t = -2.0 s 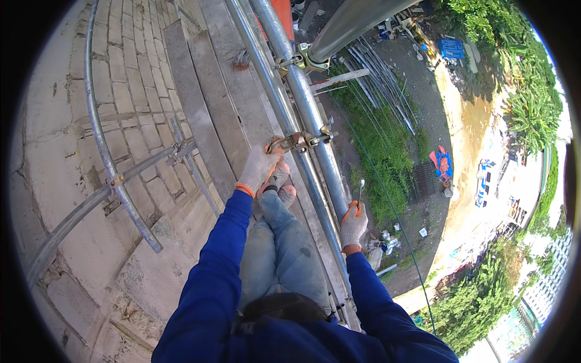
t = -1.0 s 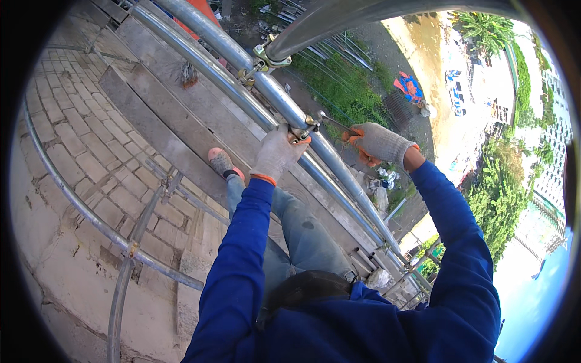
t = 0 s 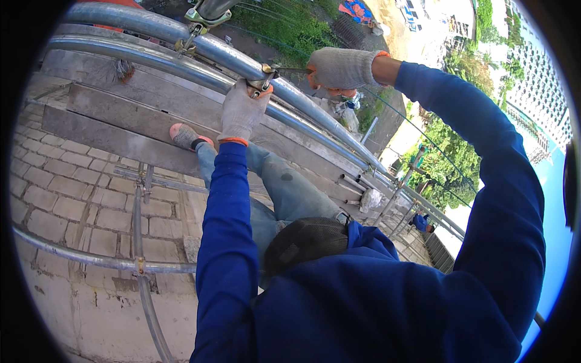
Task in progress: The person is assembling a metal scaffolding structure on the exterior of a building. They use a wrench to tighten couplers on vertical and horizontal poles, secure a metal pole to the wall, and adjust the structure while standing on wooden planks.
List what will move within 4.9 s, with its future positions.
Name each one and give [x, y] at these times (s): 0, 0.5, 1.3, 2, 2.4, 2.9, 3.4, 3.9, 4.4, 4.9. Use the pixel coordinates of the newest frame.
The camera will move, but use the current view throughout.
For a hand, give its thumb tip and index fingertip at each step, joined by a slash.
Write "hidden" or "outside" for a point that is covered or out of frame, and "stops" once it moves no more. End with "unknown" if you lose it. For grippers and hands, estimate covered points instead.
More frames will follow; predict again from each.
steel wrench: [292, 69] [306, 76] [298, 68] [292, 62] [294, 63] [291, 65] [286, 48] [283, 35] [305, 65] [290, 62]
right hand: [317, 86]/[323, 90] [330, 92]/[336, 97] [234, 46]/[227, 44] [309, 76]/[298, 76] [319, 69]/[317, 75] [318, 73]/[322, 81] [275, 74]/[268, 69] [299, 51]/[287, 44] [329, 83]/[326, 86] [321, 68]/[308, 80]

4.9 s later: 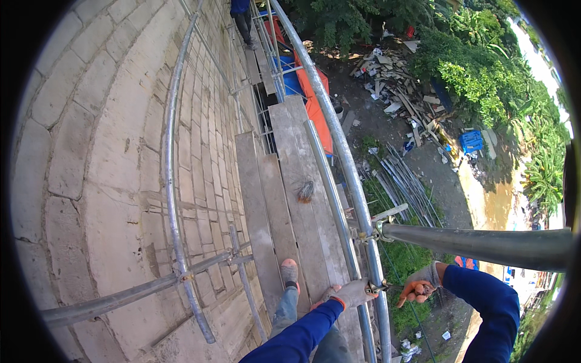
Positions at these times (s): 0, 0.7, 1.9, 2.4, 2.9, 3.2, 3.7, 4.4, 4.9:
metal scaffold coupler: [375, 288] [372, 288] [372, 286] [371, 287] [370, 286] [360, 282] [352, 272] [340, 259] [372, 279]
steel wrench: [397, 287] hidden [398, 290] [388, 295] [414, 267] [392, 258] [391, 241] [390, 245] [395, 261]
left hand: [375, 297]/[369, 286] [373, 294]/[365, 286] [371, 296]/[370, 285] [372, 296]/[367, 284] [375, 298]/[367, 288] [364, 293]/[364, 281] [343, 251]/[342, 250] [349, 266]/[349, 262] [373, 290]/[370, 278]
right hand: [410, 300]/[398, 304] [385, 242]/[381, 237] [407, 306]/[404, 308] [388, 309]/[387, 306] [402, 269]/[398, 265] [378, 270]/[377, 278] [375, 257]/[375, 256] [373, 259]/[373, 258] [384, 275]/[388, 283]

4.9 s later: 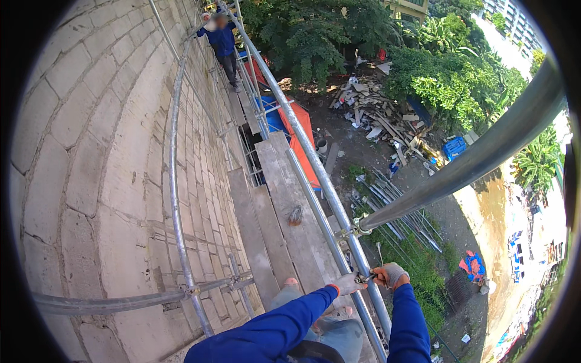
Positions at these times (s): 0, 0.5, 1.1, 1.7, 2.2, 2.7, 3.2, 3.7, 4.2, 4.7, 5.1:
metal scaffold coupler: [364, 278] [363, 277] [362, 280] [349, 277] [342, 277] [340, 278] [343, 279] [337, 278] [322, 282] [314, 285] [341, 297]
steel wrench: [380, 255] [382, 255] [383, 259] [375, 254] [375, 252] [378, 256] [379, 261] [375, 258] [376, 288] outside outside
left hand: [366, 287]/[362, 277] [364, 288]/[362, 278] [366, 289]/[362, 277] [354, 287]/[352, 278] [343, 281]/[341, 273] [339, 277]/[340, 269] [341, 280]/[342, 272] [339, 279]/[339, 272] [328, 280]/[328, 278] [321, 278]/[318, 281] [334, 300]/[341, 296]
right hand: [373, 270]/[378, 275] [373, 269]/[376, 271] [375, 270]/[379, 272] [360, 278]/[360, 269] [357, 262]/[358, 264] [360, 264]/[360, 264] [363, 264]/[363, 265] [354, 267]/[357, 266] [365, 296]/[366, 289] outside outside

